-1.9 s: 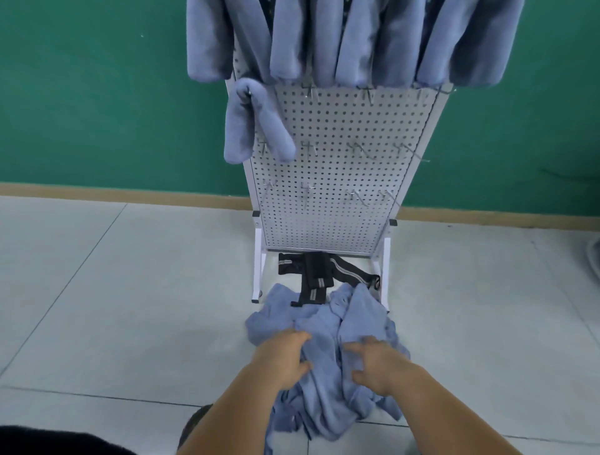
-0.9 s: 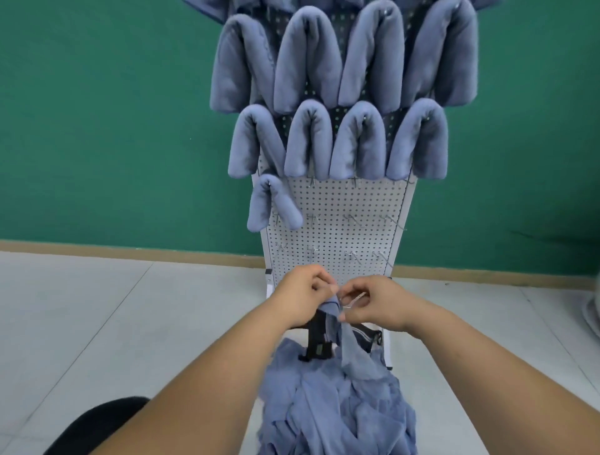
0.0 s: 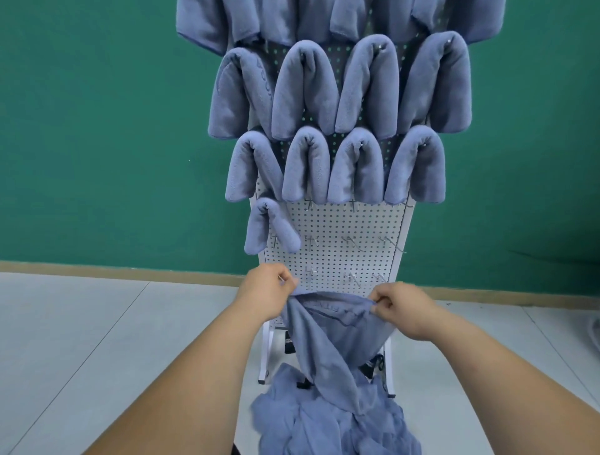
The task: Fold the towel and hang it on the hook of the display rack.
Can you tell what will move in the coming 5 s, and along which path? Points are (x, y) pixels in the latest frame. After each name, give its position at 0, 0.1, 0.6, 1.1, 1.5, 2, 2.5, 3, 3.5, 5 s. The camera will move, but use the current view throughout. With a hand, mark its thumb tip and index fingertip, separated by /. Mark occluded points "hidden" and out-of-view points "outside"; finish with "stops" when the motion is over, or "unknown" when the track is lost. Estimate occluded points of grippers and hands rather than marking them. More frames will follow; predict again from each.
blue-gray towel: (336, 340) (332, 341) (325, 337) (345, 336) (331, 329) (346, 339) (342, 339) (350, 347) (337, 320) (337, 336)
left hand: (295, 279)/(291, 286) (315, 291)/(310, 285) (320, 274)/(318, 278) (335, 281)/(332, 281) (298, 259)/(300, 266) (305, 275)/(304, 266) (305, 269)/(306, 276) (344, 290)/(339, 292) (279, 258)/(279, 262) (347, 278)/(344, 264)
right hand: (374, 307)/(375, 312) (363, 296)/(362, 300) (355, 298)/(361, 301) (339, 279)/(339, 283) (359, 293)/(363, 299) (369, 288)/(374, 294) (368, 294)/(373, 298) (348, 289)/(352, 292) (392, 286)/(397, 290) (353, 273)/(353, 262)

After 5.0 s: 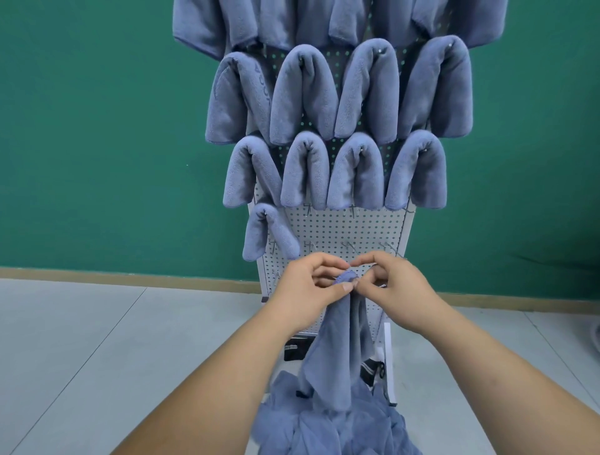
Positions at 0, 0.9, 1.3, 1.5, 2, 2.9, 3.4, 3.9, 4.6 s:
blue-gray towel: (337, 345) (335, 336) (333, 306) (336, 309) (348, 320) (362, 297) (357, 332) (355, 359) (370, 338)
left hand: (347, 287)/(344, 271) (286, 262)/(281, 261) (259, 259)/(262, 257) (264, 270)/(264, 268) (261, 267)/(265, 261) (269, 243)/(274, 248) (339, 281)/(337, 283) (347, 294)/(357, 290) (321, 293)/(318, 296)
right hand: (353, 280)/(353, 270) (382, 303)/(387, 299) (417, 287)/(422, 288) (428, 281)/(431, 285) (434, 271)/(438, 266) (458, 249)/(455, 255) (383, 277)/(380, 279) (356, 294)/(351, 290) (400, 283)/(400, 288)

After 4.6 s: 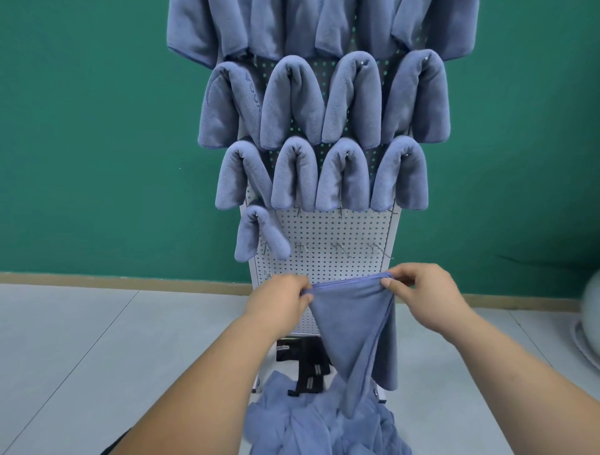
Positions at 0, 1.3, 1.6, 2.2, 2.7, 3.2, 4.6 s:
blue-gray towel: (356, 333) (352, 347) (331, 323) (322, 290) (345, 316) (348, 296) (327, 272)
left hand: (310, 291)/(307, 294) (339, 296)/(337, 298) (328, 262)/(333, 261) (251, 245)/(256, 253) (285, 286)/(272, 273) (291, 293)/(297, 271) (320, 262)/(313, 265)
right hand: (385, 280)/(385, 285) (350, 297)/(355, 295) (353, 334)/(368, 330) (388, 297)/(394, 302) (400, 291)/(410, 274) (403, 299)/(401, 273) (334, 265)/(342, 274)

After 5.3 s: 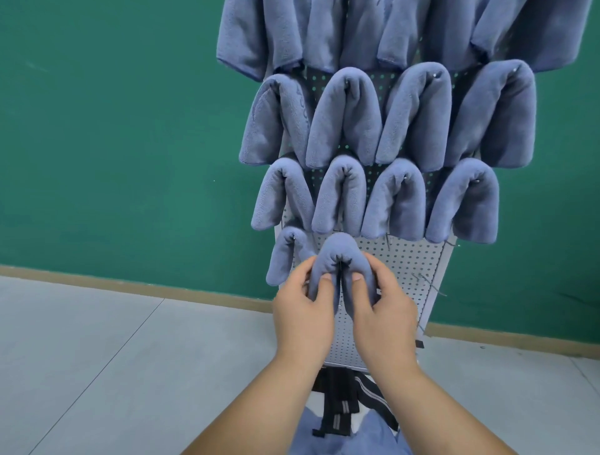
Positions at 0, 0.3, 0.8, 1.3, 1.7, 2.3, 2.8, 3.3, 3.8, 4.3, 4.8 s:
blue-gray towel: (341, 267) (337, 245) (337, 249) (337, 260) stops
blue-gray towel: hidden hidden hidden hidden hidden outside outside outside (359, 436) outside (372, 399)
left hand: (326, 274)/(329, 259) (321, 250)/(324, 238) (326, 251)/(332, 246) (328, 280)/(322, 267) (324, 362)/(315, 327) outside outside (360, 420)/(352, 417) (367, 368)/(354, 368) (358, 392)/(345, 384) (279, 379)/(284, 376)
right hand: (360, 273)/(359, 255) (356, 249)/(355, 234) (351, 256)/(350, 247) (342, 290)/(358, 267) (352, 363)/(359, 327) outside outside (359, 438)/(374, 439) (399, 381)/(402, 367) (408, 345)/(411, 353) (468, 330)/(472, 342)

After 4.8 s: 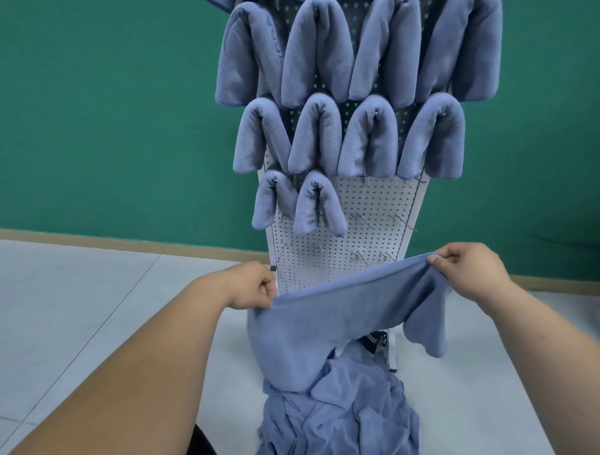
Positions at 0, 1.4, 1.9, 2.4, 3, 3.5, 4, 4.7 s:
blue-gray towel: (345, 314) (362, 323) (354, 306) (348, 290) (349, 339) (356, 338) (360, 326) (356, 329)
left hand: (266, 304)/(270, 301) (349, 260)/(349, 246) (314, 246)/(315, 246) (297, 254)/(300, 241) (344, 268)/(349, 234) (352, 270)/(349, 238) (359, 267)/(353, 261) (364, 264)/(359, 261)
right hand: (431, 256)/(433, 265) (357, 251)/(357, 259) (391, 265)/(396, 267) (402, 246)/(399, 242) (357, 266)/(363, 267) (358, 270)/(362, 273) (363, 261)/(375, 265) (360, 269)/(370, 269)

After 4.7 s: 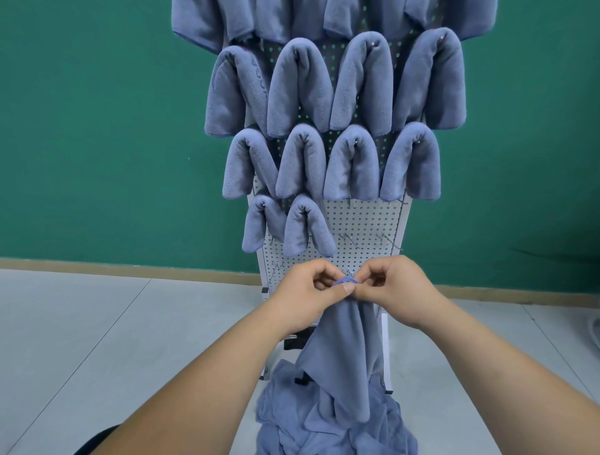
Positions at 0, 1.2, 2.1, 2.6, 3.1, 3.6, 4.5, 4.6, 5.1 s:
blue-gray towel: (345, 352) (332, 295) (336, 276) (347, 331) (346, 337) (346, 341) (342, 322) (342, 328) (356, 344)
left hand: (350, 286)/(345, 283) (248, 250)/(249, 252) (236, 237)/(244, 243) (294, 267)/(297, 271) (339, 284)/(342, 287) (333, 292)/(349, 285) (310, 284)/(305, 281) (306, 287)/(303, 277) (335, 306)/(334, 284)
right hand: (347, 291)/(356, 290) (420, 261)/(422, 263) (430, 231)/(424, 239) (393, 263)/(393, 267) (349, 281)/(347, 283) (353, 285)/(355, 286) (389, 283)/(391, 283) (387, 291)/(392, 291) (353, 293)/(358, 292)

